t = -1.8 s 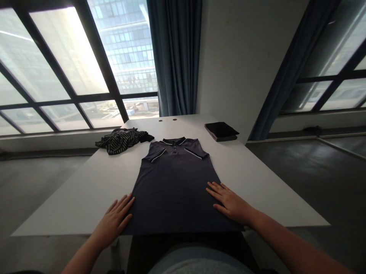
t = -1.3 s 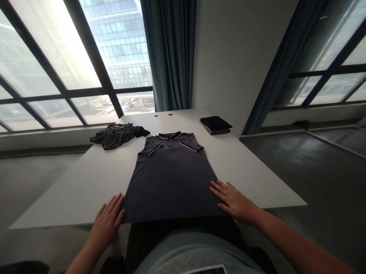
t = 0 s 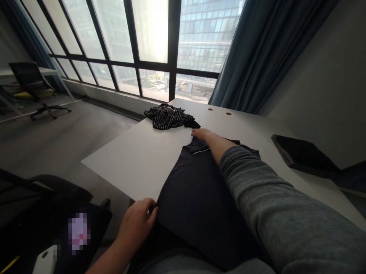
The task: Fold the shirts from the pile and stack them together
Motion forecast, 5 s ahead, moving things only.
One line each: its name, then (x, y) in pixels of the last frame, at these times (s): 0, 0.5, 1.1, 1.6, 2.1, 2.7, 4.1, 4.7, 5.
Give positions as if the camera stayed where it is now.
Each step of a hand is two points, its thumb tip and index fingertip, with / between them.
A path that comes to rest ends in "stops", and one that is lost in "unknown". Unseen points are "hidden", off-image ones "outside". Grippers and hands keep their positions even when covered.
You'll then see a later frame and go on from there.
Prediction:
navy polo shirt: (205, 190) (203, 189) (214, 194) (224, 197) (224, 196) (222, 196) (237, 200) (235, 194) (249, 198)
left hand: (154, 208)/(155, 211) (155, 208)/(155, 211) (167, 214)/(169, 215) (194, 236)/(198, 238) (200, 221)/(205, 218) (205, 220)/(206, 196) outside outside outside
right hand: (199, 138)/(193, 136) (196, 136)/(193, 137) (208, 130)/(206, 131) (217, 138)/(215, 139) (212, 140)/(210, 138) (198, 145)/(202, 139) (263, 166)/(256, 161) (254, 158)/(250, 152) unknown

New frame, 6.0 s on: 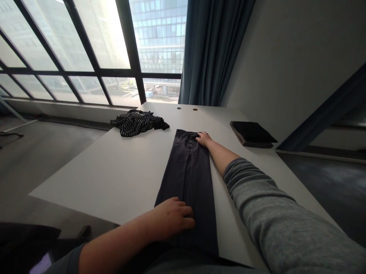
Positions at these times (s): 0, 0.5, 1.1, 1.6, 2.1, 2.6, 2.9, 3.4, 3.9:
navy polo shirt: (189, 183) (188, 183) (188, 180) (188, 180) (188, 180) (189, 174) (187, 174) (187, 173) (188, 171)
left hand: (188, 229)/(190, 227) (187, 236)/(186, 235) (192, 219)/(199, 199) (193, 220)/(200, 198) (178, 143)/(179, 140) (181, 134)/(182, 132) (182, 132)/(179, 132) (181, 129)/(180, 128) (177, 126)/(178, 129)
right hand: (196, 138)/(198, 134) (194, 139)/(196, 134) (196, 141)/(199, 135) (195, 140)/(198, 134) (204, 136)/(203, 132) (201, 135)/(200, 132) stops

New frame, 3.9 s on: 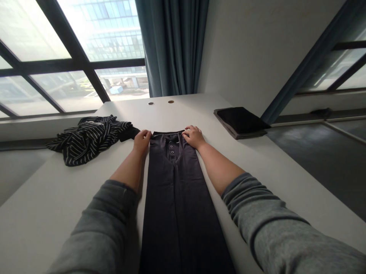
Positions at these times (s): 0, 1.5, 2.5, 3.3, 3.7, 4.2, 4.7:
navy polo shirt: (177, 194) (181, 223) (181, 223) (186, 259) (182, 223) (179, 197) (179, 199)
left hand: (151, 132)/(153, 135) (166, 207)/(167, 185) outside outside (137, 268)/(141, 250) (149, 213)/(149, 206) (147, 215)/(152, 199)
right hand: (183, 135)/(182, 135) (185, 207)/(180, 186) outside outside (227, 249)/(214, 230) (205, 205)/(200, 199) (206, 206)/(200, 198)

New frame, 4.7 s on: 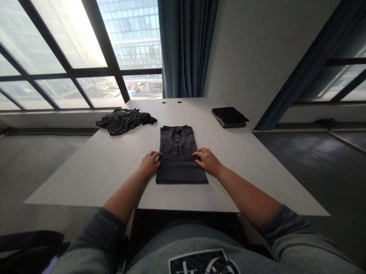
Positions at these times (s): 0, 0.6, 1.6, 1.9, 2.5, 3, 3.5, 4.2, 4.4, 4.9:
navy polo shirt: (180, 155) (180, 156) (180, 156) (180, 156) (180, 151) (181, 155) (181, 147) (181, 152) (180, 157) (181, 158)
left hand: (160, 162)/(163, 155) (176, 175)/(176, 164) (165, 146)/(166, 141) (164, 138)/(162, 133) (165, 131)/(163, 124) (167, 130)/(166, 130) (166, 127)/(165, 126) (164, 139)/(165, 137) (163, 147)/(165, 145) (166, 150)/(166, 151)
right hand: (195, 160)/(192, 155) (185, 179)/(182, 165) (192, 149)/(189, 144) (191, 138)/(191, 132) (189, 129)/(188, 122) (185, 128)/(186, 124) (187, 126)/(188, 123) (194, 139)/(191, 137) (196, 146)/(190, 145) (191, 152)/(189, 151)

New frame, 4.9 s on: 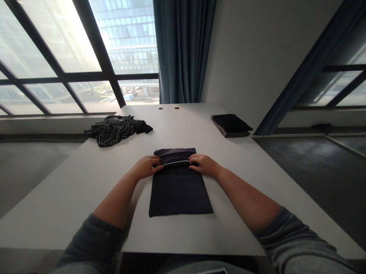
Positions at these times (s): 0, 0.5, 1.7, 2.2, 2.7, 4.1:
navy polo shirt: (179, 182) (179, 184) (178, 181) (179, 179) (178, 179) (180, 198)
left hand: (162, 166)/(163, 167) (174, 158)/(176, 153) (158, 155)/(155, 151) (161, 157)/(157, 152) (160, 156)/(157, 146) (156, 200)/(164, 199)
right hand: (190, 167)/(189, 166) (182, 158)/(179, 151) (191, 155)/(195, 147) (188, 159)/(191, 146) (191, 159)/(193, 142) (206, 193)/(193, 191)

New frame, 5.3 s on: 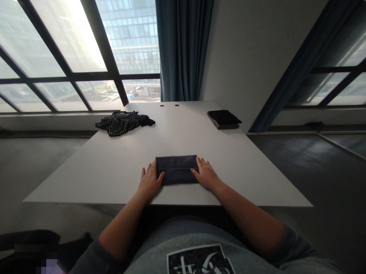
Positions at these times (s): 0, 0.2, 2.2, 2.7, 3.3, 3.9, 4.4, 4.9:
navy polo shirt: (177, 170) (178, 169) hidden (226, 112) (222, 114) (223, 113) (219, 113) (219, 113)
left hand: (162, 172)/(156, 160) (160, 171)/(156, 159) (161, 177)/(164, 169) (161, 177)/(164, 169) (162, 177)/(164, 169) (160, 178)/(165, 170) (131, 136)/(127, 132) (117, 130)/(114, 132)

